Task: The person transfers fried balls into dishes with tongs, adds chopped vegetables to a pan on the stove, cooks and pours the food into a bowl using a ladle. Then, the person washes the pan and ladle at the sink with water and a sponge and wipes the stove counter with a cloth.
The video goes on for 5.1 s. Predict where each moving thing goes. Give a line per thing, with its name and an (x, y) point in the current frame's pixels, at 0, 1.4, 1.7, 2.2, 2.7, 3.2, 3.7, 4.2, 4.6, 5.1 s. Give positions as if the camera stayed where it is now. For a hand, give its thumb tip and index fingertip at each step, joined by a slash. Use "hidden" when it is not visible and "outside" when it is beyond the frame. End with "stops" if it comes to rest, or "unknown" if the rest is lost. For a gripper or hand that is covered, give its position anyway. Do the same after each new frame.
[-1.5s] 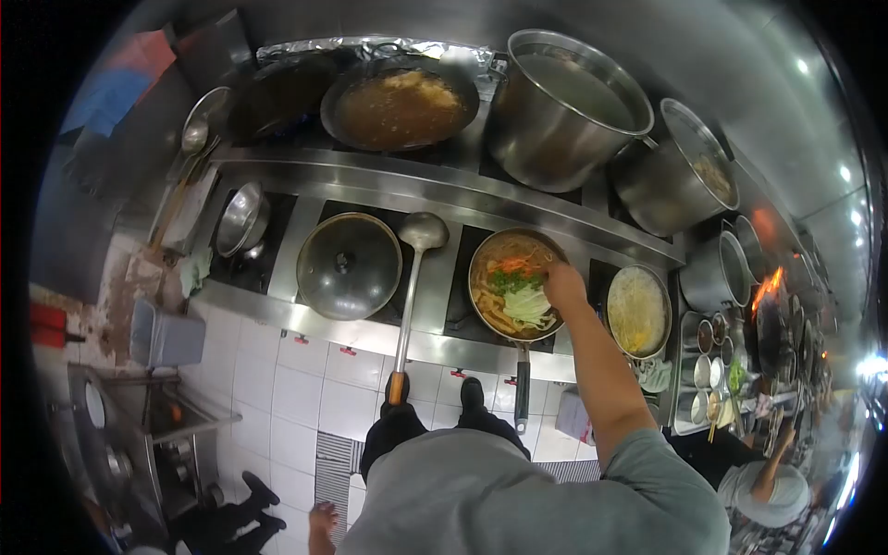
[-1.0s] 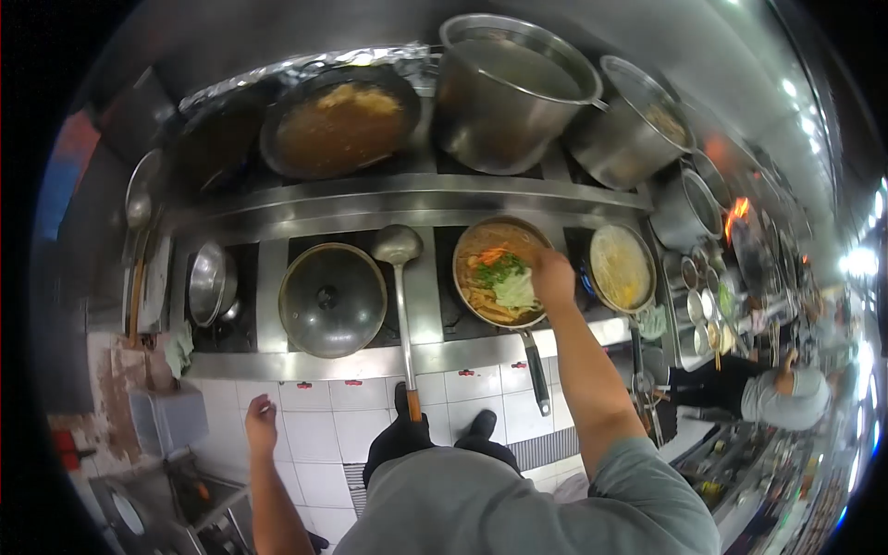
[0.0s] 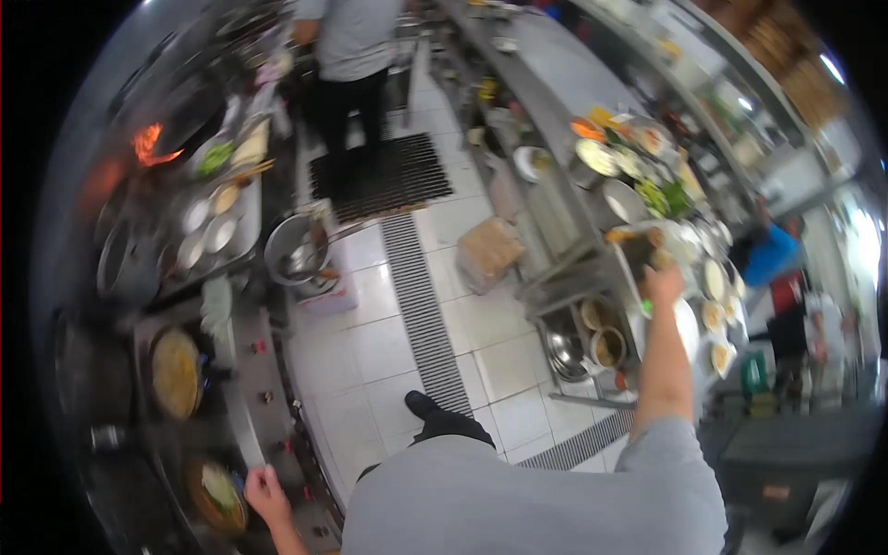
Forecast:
glass pan lid with black knob: hidden outside outside outside (206, 511) (207, 497) (212, 493) hidden hidden hidden
squeeze bottle of dark sauce: (660, 259) (224, 464) (228, 468) (232, 470) (268, 462) (464, 375) (621, 278) (655, 263) (647, 266) (647, 266)
left hand: (266, 465)/(269, 474) outside outside outside (201, 517)/(194, 516) (200, 498)/(191, 496) (231, 512)/(217, 519) (248, 447)/(220, 447) (367, 345)/(370, 321) (535, 345)/(549, 328)
right hand: (647, 265)/(670, 263) (215, 488)/(205, 469) (222, 494)/(213, 476) (228, 491)/(216, 475) (255, 474)/(237, 449) (432, 383)/(439, 358) (611, 265)/(633, 256) (645, 258)/(666, 252) (594, 383)/(615, 372) outside

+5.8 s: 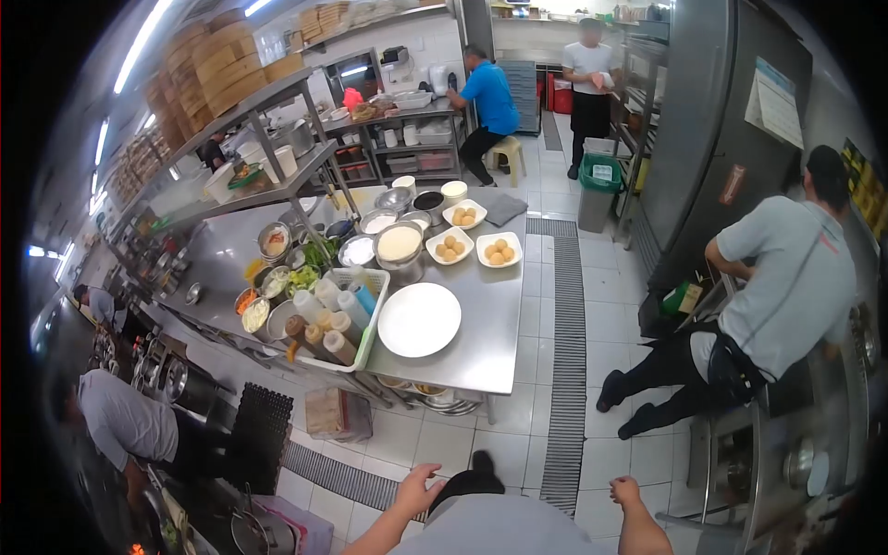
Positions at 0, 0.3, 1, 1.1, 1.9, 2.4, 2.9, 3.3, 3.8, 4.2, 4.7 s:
white square dish of fried balls: (498, 251) (498, 251) (496, 256) (497, 254) (515, 217) (496, 195) (495, 190) (494, 179) (492, 148) (477, 135) (438, 128)
white square dish of fried balls: (465, 215) (465, 215) (465, 215) (465, 215) (465, 215) (469, 216) (485, 205) (482, 193) (482, 160) (468, 146) (427, 140)
white square dish of fried balls: (450, 247) (450, 247) (450, 247) (450, 247) (450, 247) (450, 247) (450, 247) (449, 249) (476, 259) (452, 167) (403, 154)
left hand: (445, 479)/(440, 464) (473, 400)/(467, 383) (484, 271)/(479, 272) (484, 270)/(481, 270) (474, 231)/(472, 243) (477, 225)/(469, 228) (504, 205)/(495, 216) (461, 266)/(455, 283) (490, 274)/(485, 287) (468, 174)/(463, 186) (407, 160)/(398, 164)
right hand: (607, 478)/(610, 477) (602, 451)/(604, 451) (584, 316)/(582, 314) (561, 282)/(560, 282) (525, 209)/(519, 216) (500, 188)/(492, 200) (494, 188)/(487, 201) (495, 177)/(488, 187) (492, 148)/(486, 157) (479, 134)/(472, 143) (442, 128)/(434, 136)

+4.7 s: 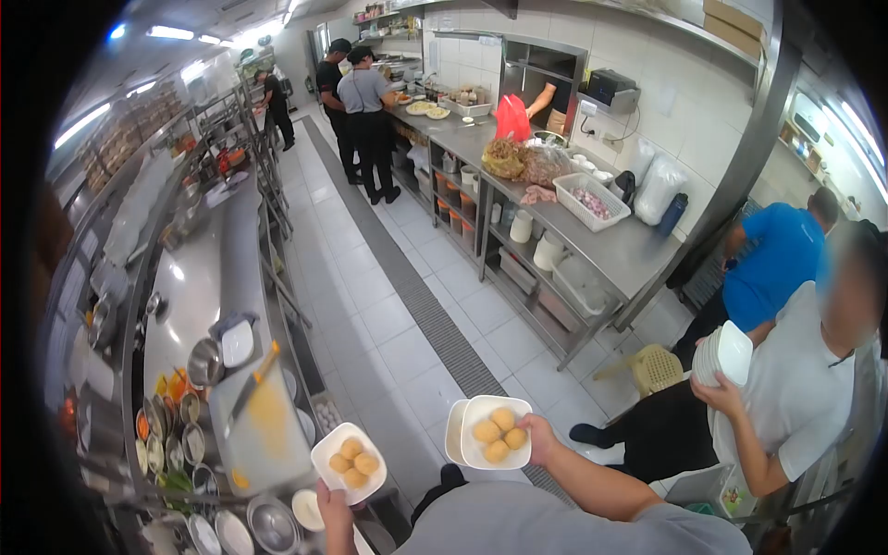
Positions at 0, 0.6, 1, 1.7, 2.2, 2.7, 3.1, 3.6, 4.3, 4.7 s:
white square dish of fried balls: (497, 433) (484, 273) (462, 205) (454, 154) (460, 139) (471, 132) (471, 146) (476, 136) hidden hidden
white square dish of fried balls: (457, 432) (454, 280) (441, 215) (439, 164) (447, 149) (459, 139) (459, 139) (459, 139) hidden hidden
white square dish of fried balls: (350, 463) (375, 323) (360, 302) (370, 176) (402, 156) (441, 136) (448, 137) (459, 113) hidden hidden
left hand: (340, 488)/(333, 468) (365, 343)/(362, 332) (356, 313)/(349, 312) (361, 180)/(360, 178) (396, 156)/(393, 158) (433, 135)/(431, 136) (442, 135)/(440, 137) (461, 105)/(460, 99) (524, 157)/(541, 156) (591, 231)/(604, 239)
right hand: (519, 420)/(496, 413) (502, 273)/(483, 274) (477, 204)/(463, 206) (468, 158)/(463, 160) (470, 141)/(469, 145) (482, 141)/(483, 148) (479, 158)/(480, 163) (478, 146)/(494, 151) (508, 242)/(516, 255) (467, 343)/(461, 352)

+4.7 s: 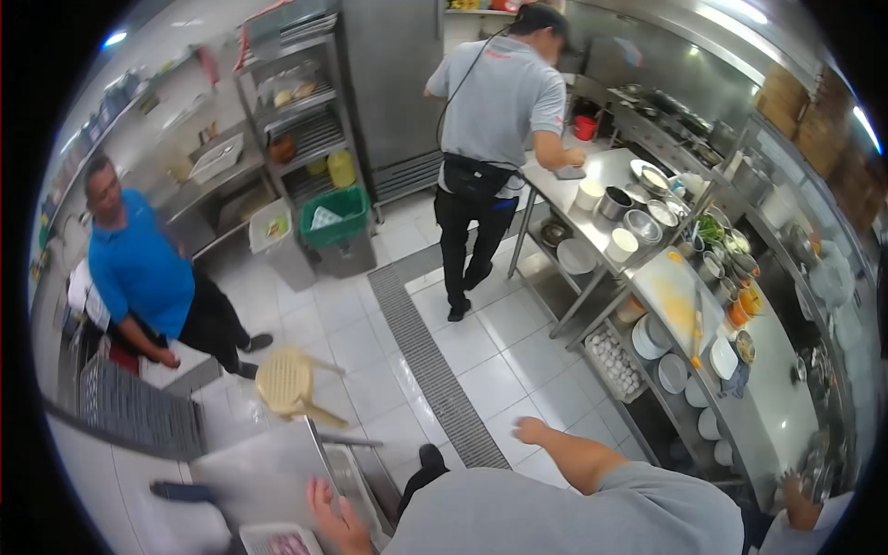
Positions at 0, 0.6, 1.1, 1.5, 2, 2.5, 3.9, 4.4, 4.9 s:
left hand: (339, 498)/(322, 479) (391, 252)/(379, 231) (386, 199)/(384, 195) (424, 128)/(421, 130) (428, 176)/(422, 181) (451, 155)/(447, 158) (601, 117)/(600, 118) (634, 114)/(633, 116) (643, 109)/(641, 112)
right hand: (511, 431)/(515, 427) (535, 452)/(540, 462) (517, 251)/(523, 252) (496, 219)/(501, 221) (552, 159)/(564, 155) (574, 159)/(588, 162) (624, 180)/(623, 185) (656, 183)/(656, 186) (663, 160)/(663, 161)

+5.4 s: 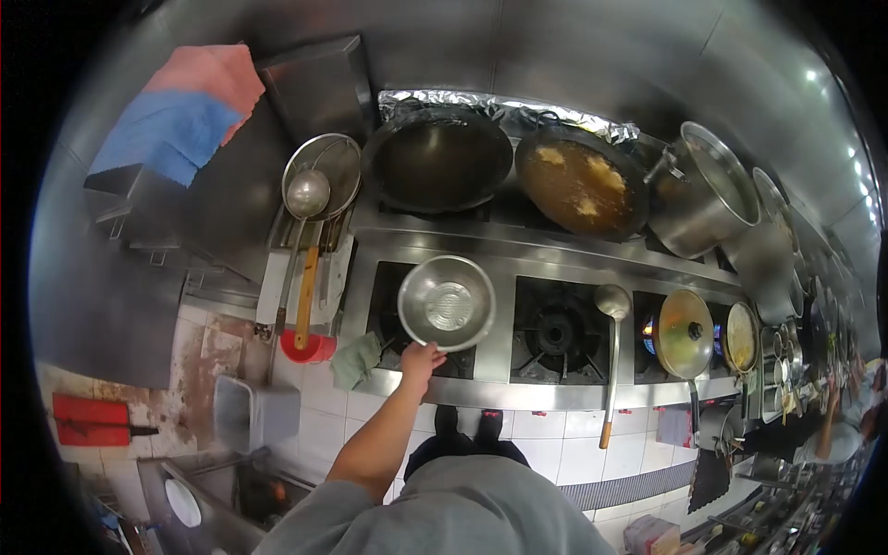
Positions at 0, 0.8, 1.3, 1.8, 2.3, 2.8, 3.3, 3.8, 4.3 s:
steel mixing bowl: (447, 302) (492, 346) stops
long steel ladle with dark handle tip: (307, 196) (307, 196) (302, 195) (231, 308) (161, 370) (193, 383) (194, 381) (227, 260) (286, 184)
fine mesh skimmer with metal handle: (327, 179) (327, 179) (326, 181) (309, 199) (301, 219) (291, 203) (367, 122) (527, 83) (486, 119)
left hand: (433, 339)/(435, 338) (317, 379)/(325, 380) (283, 293)/(294, 295) (254, 438)/(267, 432) (212, 454)/(196, 440) (230, 453)/(216, 434) (273, 480)/(263, 470) (276, 438)/(267, 421) (277, 299)/(275, 281)
right hand: (559, 509)/(558, 510) (484, 390)/(484, 386) (325, 270)/(326, 272) (331, 277)/(327, 279) (324, 312)/(322, 309) (301, 305)/(303, 300) (373, 256)/(374, 251) (554, 204)/(555, 193) (517, 206)/(520, 204)

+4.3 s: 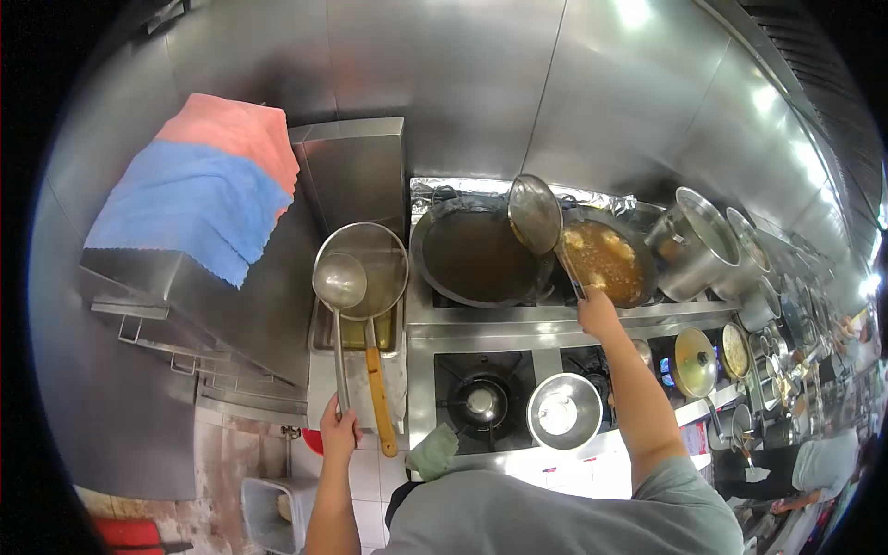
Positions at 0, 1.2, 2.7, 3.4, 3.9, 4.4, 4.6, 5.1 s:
fine mesh skimmer with metal handle: (534, 214) (455, 251) (461, 247) (512, 227) (515, 228) (465, 239) (458, 249) (502, 243)
left hand: (352, 408)/(340, 388) (324, 424)/(312, 408) (331, 497)/(331, 501) (329, 484)/(330, 488) (325, 493)/(324, 495) (324, 493)/(326, 494) (327, 487)/(328, 490) (327, 479)/(328, 482)
right hand: (583, 297)/(581, 293) (492, 349)/(487, 344) (495, 341)/(493, 339) (538, 342)/(540, 333) (541, 319)/(543, 312) (495, 329)/(493, 333) (494, 344)/(491, 349) (537, 363)/(534, 356)

